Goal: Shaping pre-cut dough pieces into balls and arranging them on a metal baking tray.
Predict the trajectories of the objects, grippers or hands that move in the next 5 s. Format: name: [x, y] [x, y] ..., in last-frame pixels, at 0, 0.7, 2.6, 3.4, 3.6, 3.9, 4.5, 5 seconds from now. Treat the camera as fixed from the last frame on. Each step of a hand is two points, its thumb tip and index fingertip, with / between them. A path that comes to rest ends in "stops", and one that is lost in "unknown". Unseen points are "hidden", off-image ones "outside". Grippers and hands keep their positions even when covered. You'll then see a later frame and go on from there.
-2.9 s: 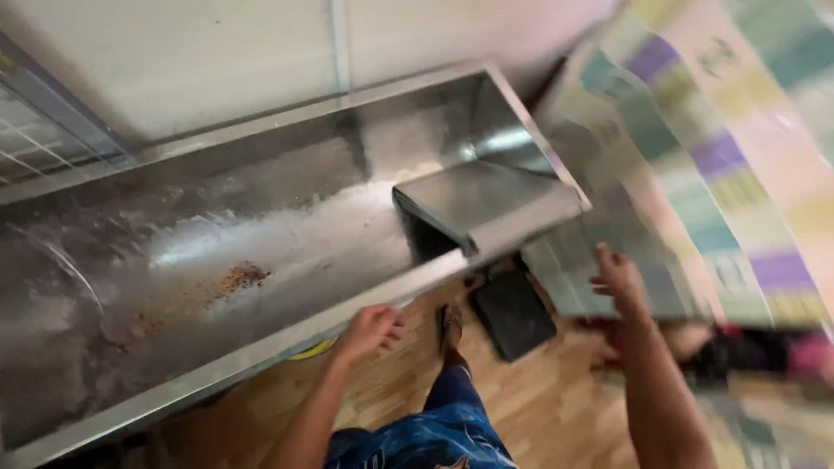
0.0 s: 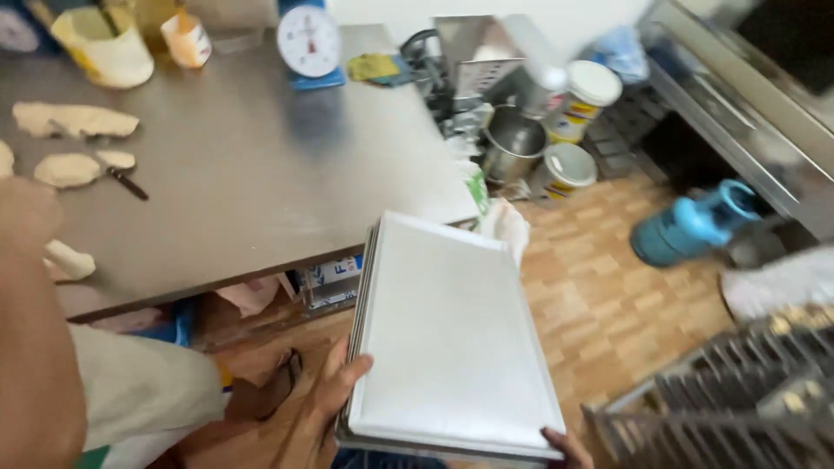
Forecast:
stack of metal baking trays: [450, 336] [394, 171] [400, 162] [404, 143] [400, 140] [402, 123] [356, 90] [359, 76]
blue dial scale with basin: [309, 42] [309, 42] [225, 36] [220, 49] stops
yellow and blue rags: [378, 68] [378, 68] [378, 68] [317, 54] [282, 36] stops
left hand: [369, 355]/[368, 332] [388, 229]/[384, 236] [300, 52]/[295, 45] [335, 51]/[331, 42] [310, 44]/[307, 25] [327, 115]/[322, 122] [303, 118]/[283, 117] [295, 102]/[288, 92]
right hand: [545, 455]/[547, 432] [468, 153]/[460, 154] [470, 138]/[478, 159] [473, 141]/[478, 154] [470, 137]/[472, 151] [466, 151]/[476, 162] [416, 85]/[432, 100] [422, 93]/[434, 104]

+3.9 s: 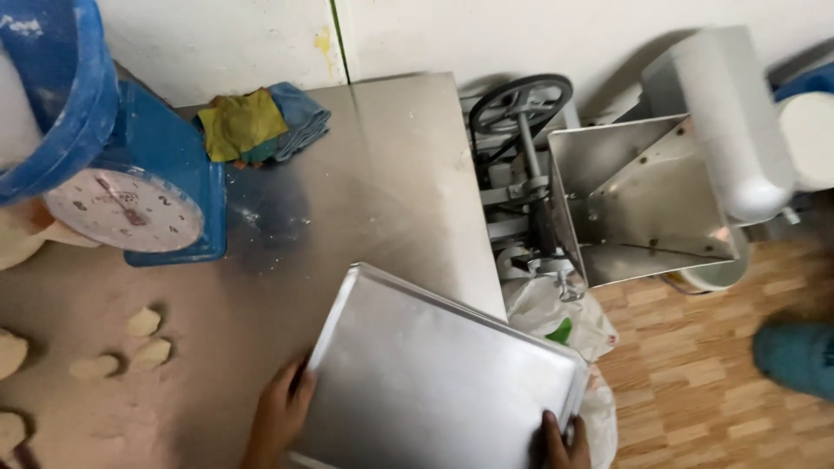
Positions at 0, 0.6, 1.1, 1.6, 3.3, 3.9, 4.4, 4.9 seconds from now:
stack of metal baking trays: [440, 378] [372, 274] [384, 235] [374, 237] stops
left hand: [310, 366]/[306, 354] [280, 327]/[251, 312] [268, 296]/[258, 272] [166, 364]/[138, 352] outside outside outside outside
right hand: [546, 412]/[558, 412] [481, 269]/[507, 266] [491, 256]/[510, 256] [446, 346]/[448, 346] [578, 398]/[577, 353] outside outside outside

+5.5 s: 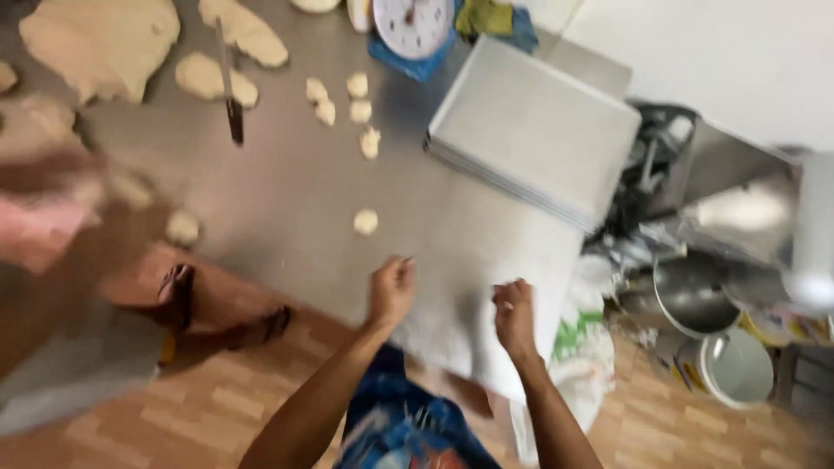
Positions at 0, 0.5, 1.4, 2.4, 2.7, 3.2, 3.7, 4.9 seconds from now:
small dough piece: [366, 221] [360, 216] hidden [455, 331] [409, 273] hidden hidden [423, 252]
small dough piece: [370, 142] [451, 214] [634, 380] [580, 382] hidden hidden hidden hidden
left hand: [417, 270]/[414, 262] [362, 224]/[361, 205] [576, 374]/[580, 368] [454, 341]/[470, 331] [422, 274]/[414, 265] [418, 282]/[425, 272] [449, 256]/[451, 249] [432, 253]/[432, 243]
right hand: [500, 288]/[510, 278] [352, 164]/[352, 147] [633, 387]/[648, 388] [564, 371]/[557, 371] [504, 305]/[521, 296] [483, 330]/[483, 316] [496, 282]/[492, 278] [530, 284]/[528, 283]

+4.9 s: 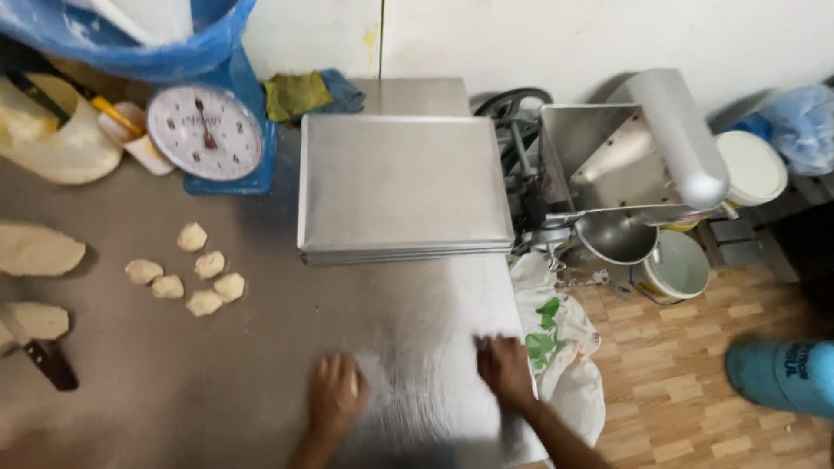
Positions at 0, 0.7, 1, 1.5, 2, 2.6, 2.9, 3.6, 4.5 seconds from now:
small dough piece: [356, 384] [365, 383] [370, 382] [378, 381] [379, 385] [381, 389] [382, 385] [387, 398] [430, 194]
small dough piece: hidden hidden hidden [504, 366] [502, 371] [501, 376] [502, 376] [506, 386] [495, 175]
left hand: [366, 379]/[360, 369] [399, 374]/[397, 365] [386, 364]/[384, 363] [396, 371]/[377, 347] [415, 346]/[399, 313] [385, 400]/[378, 366] [382, 389]/[377, 368] [390, 405]/[383, 395] [426, 196]/[424, 178]
right hand: [478, 352]/[476, 352] [452, 359]/[453, 360] [474, 345]/[473, 341] [511, 346]/[521, 347] [475, 330]/[481, 313] [502, 379]/[491, 349] [507, 370]/[496, 350] [505, 393]/[502, 384] [492, 178]/[498, 168]

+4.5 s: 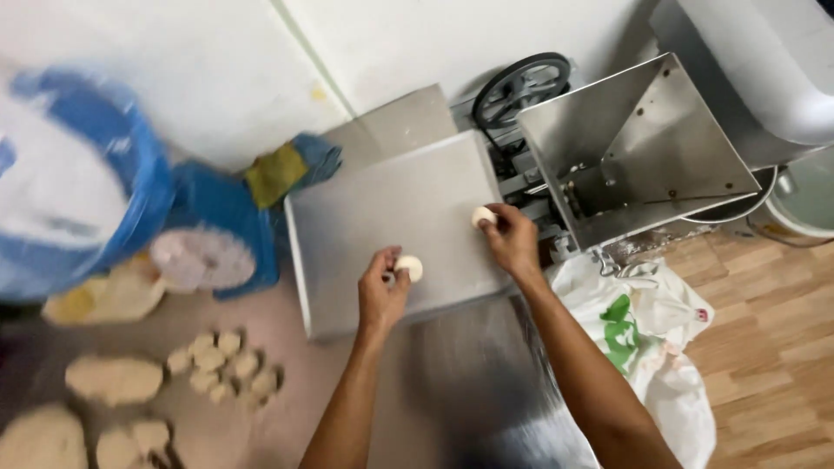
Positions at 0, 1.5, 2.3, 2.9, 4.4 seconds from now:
small dough piece: [408, 268] [461, 159] stops
small dough piece: [483, 218] [463, 186] [469, 191] stops
left hand: [404, 272]/[399, 252] [452, 152]/[445, 145] [466, 208]/[462, 170] [334, 430]/[328, 418] [439, 443]/[430, 438]
right hand: [481, 222]/[486, 207] [464, 192]/[472, 194] [502, 302]/[495, 289] [459, 360]/[450, 354] [474, 408]/[479, 399]

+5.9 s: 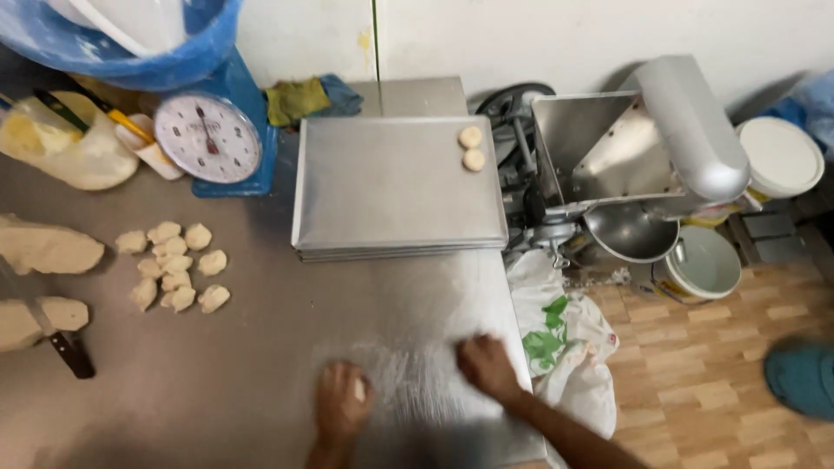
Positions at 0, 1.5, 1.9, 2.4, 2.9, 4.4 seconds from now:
small dough piece: [358, 388] hidden hidden [368, 328] [362, 336] [450, 133]
small dough piece: hidden hidden hidden hidden [471, 319] [448, 155]
left hand: [370, 378]/[364, 371] [375, 315]/[368, 314] [377, 315]/[372, 312] [381, 337]/[367, 317] [372, 339]/[362, 323] [450, 143]/[454, 125]
right hand: [453, 347]/[459, 359] [448, 287]/[450, 284] [458, 287]/[458, 288] [452, 320]/[463, 297] [466, 329]/[473, 307] [441, 165]/[454, 148]

